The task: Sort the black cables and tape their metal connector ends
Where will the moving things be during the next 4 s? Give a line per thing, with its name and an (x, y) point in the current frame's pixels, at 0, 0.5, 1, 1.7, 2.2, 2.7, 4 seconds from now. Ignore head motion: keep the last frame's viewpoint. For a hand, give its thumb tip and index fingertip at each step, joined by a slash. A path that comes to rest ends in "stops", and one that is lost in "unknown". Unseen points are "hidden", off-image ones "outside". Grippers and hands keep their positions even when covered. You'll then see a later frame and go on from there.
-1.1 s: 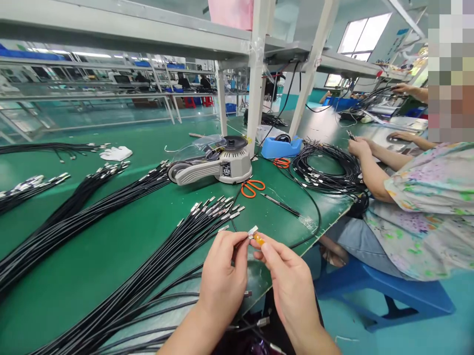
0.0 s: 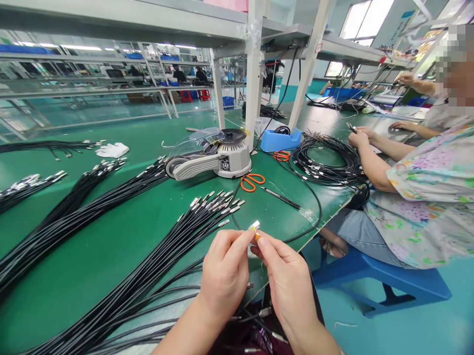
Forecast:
black cable with metal connector: (255, 227) (254, 226) (255, 229) (257, 234) (263, 244) (272, 241) (271, 250)
piece of yellow tape: (257, 237) (255, 233) (253, 232) (256, 239) (263, 245) hidden (276, 249)
left hand: (243, 244)/(257, 232) (246, 239)/(252, 228) (249, 237)/(250, 243) (257, 245)/(254, 259) (262, 252)/(258, 263) (256, 251)/(274, 242) (268, 253)/(272, 257)
right hand: (260, 242)/(254, 234) (258, 240)/(252, 233) (257, 238)/(252, 242) (259, 242)/(258, 247) (271, 240)/(260, 235) (274, 235)/(276, 246) (282, 245)/(283, 254)

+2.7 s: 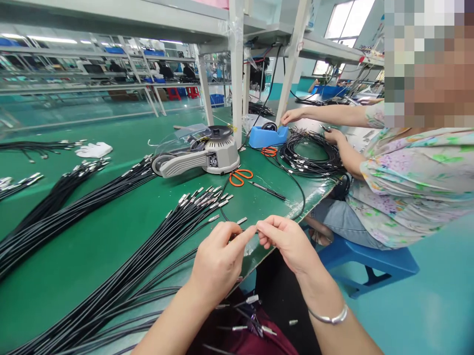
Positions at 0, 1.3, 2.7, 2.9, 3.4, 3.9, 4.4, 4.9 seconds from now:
black cable with metal connector: (256, 230) (255, 238) (260, 247) (261, 251) (263, 255) (268, 265) hidden hidden
piece of yellow tape: hidden (260, 237) (264, 246) (264, 251) hidden hidden hidden hidden
left hand: (240, 239)/(257, 230) (252, 241)/(256, 245) (261, 249)/(263, 256) (262, 252)/(262, 266) (261, 255)/(263, 268) (268, 265)/(272, 276) (243, 222)/(244, 225) (234, 225)/(236, 225)
right hand: (257, 223)/(259, 234) (264, 233)/(266, 242) (269, 246)/(271, 252) (267, 250)/(270, 256) (265, 251)/(268, 258) (270, 262)/(271, 267) (282, 245)/(278, 249) (244, 210)/(245, 216)

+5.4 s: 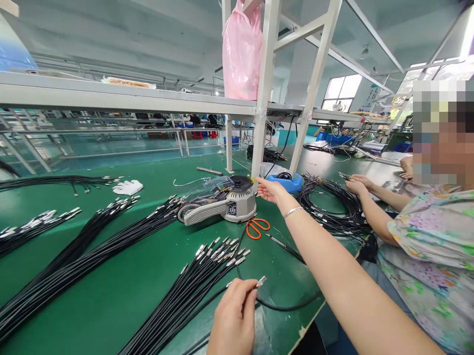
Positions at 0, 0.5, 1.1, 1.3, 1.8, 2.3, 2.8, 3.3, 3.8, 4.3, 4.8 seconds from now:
black cable with metal connector: (260, 282) (259, 276) (268, 285) (268, 285) (269, 285) (268, 286) (269, 285) (267, 284) (269, 286) (271, 291) (270, 292)
piece of yellow tape: (255, 180) (259, 212) (272, 295) (272, 295) (272, 297) (272, 299) (271, 299) (269, 293) (267, 290) (269, 293) (268, 295)
left hand: (255, 291)/(262, 291) (253, 289)/(259, 281) (261, 302)/(267, 298) (259, 304)/(270, 300) (258, 305)/(272, 296) (258, 306)/(273, 298) (258, 307)/(272, 294) (259, 302)/(267, 287) (263, 301)/(266, 292) (263, 297)/(267, 307) (266, 298)/(266, 311)
right hand: (258, 180)/(257, 183) (269, 209)/(266, 212) (280, 319)/(271, 301) (278, 322)/(270, 302) (279, 321)/(270, 300) (279, 323)/(271, 300) (278, 323)/(270, 300) (279, 321)/(269, 303) (275, 294)/(271, 301) (274, 299)/(272, 303) (273, 300)/(271, 305)

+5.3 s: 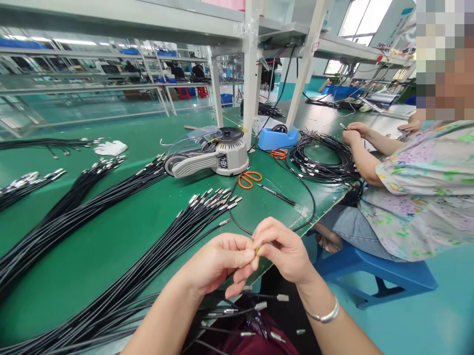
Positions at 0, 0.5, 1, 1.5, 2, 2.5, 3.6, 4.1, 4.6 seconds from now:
black cable with metal connector: (256, 250) (260, 235) (259, 239) (265, 239) (268, 244) (270, 250) hidden hidden hidden
piece of yellow tape: (257, 250) (262, 235) (264, 236) (267, 238) hidden hidden hidden hidden hidden
piece of yellow tape: hidden hidden hidden hidden hidden hidden (241, 131) (242, 226) (228, 230)
left hand: (255, 254)/(254, 268) (255, 238)/(260, 238) (258, 242)/(262, 248) (266, 243)/(265, 251) (265, 244)/(269, 258) (261, 244)/(265, 254) (217, 229)/(222, 232) (219, 227)/(226, 220) (219, 229)/(225, 230)
right hand: (259, 249)/(254, 247) (269, 232)/(266, 232) (269, 231)/(268, 235) (270, 235)/(269, 240) (272, 241)/(273, 246) (274, 250)/(277, 257) (243, 123)/(243, 126) (250, 230)/(243, 225) (233, 248)/(229, 233)

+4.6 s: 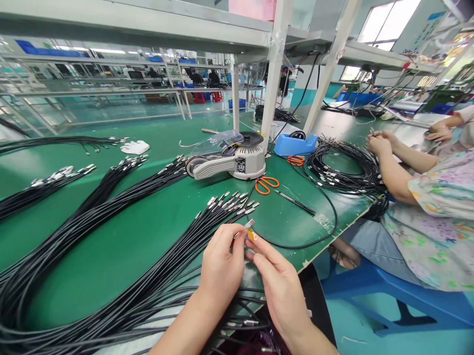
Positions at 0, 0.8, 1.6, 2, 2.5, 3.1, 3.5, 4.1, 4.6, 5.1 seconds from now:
black cable with metal connector: (250, 225) (249, 225) (246, 223) (249, 225) (250, 227) (250, 228) (250, 230) (253, 251) (262, 245) (253, 256)
piece of yellow tape: (251, 235) (252, 234) (246, 228) (249, 230) (249, 231) (249, 231) (248, 233) (252, 251) (259, 250) (264, 250)
left hand: (242, 233)/(248, 235) (242, 234)/(251, 232) (240, 233)/(245, 233) (242, 234)/(248, 236) (245, 234)/(248, 242) (248, 234)/(247, 245) (249, 237)/(247, 250) (254, 256)/(250, 271) (263, 249)/(264, 258) (250, 260)/(253, 266)
right hand: (256, 255)/(251, 238) (257, 251)/(251, 235) (257, 251)/(252, 232) (251, 234)/(250, 235) (253, 235)/(251, 238) (254, 237)/(253, 241) (252, 236)/(251, 241) (258, 250)/(255, 250) (267, 242)/(268, 247) (268, 247)/(269, 251)

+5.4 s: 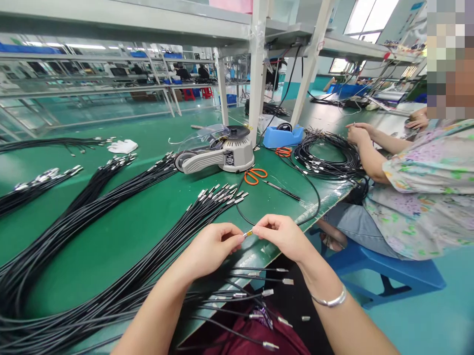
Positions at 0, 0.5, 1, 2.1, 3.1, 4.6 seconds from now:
black cable with metal connector: (246, 235) (247, 236) (252, 238) (252, 243) hidden hidden
left hand: (245, 238)/(246, 246) (248, 237)/(248, 249) (249, 239)/(250, 248) (252, 242)/(253, 253) (232, 222)/(232, 230) (240, 202)/(246, 205)
right hand: (254, 230)/(256, 235) (254, 231)/(257, 237) (256, 236)/(258, 240) (257, 242)/(258, 245) (265, 258)/(268, 265) (244, 162)/(244, 166)

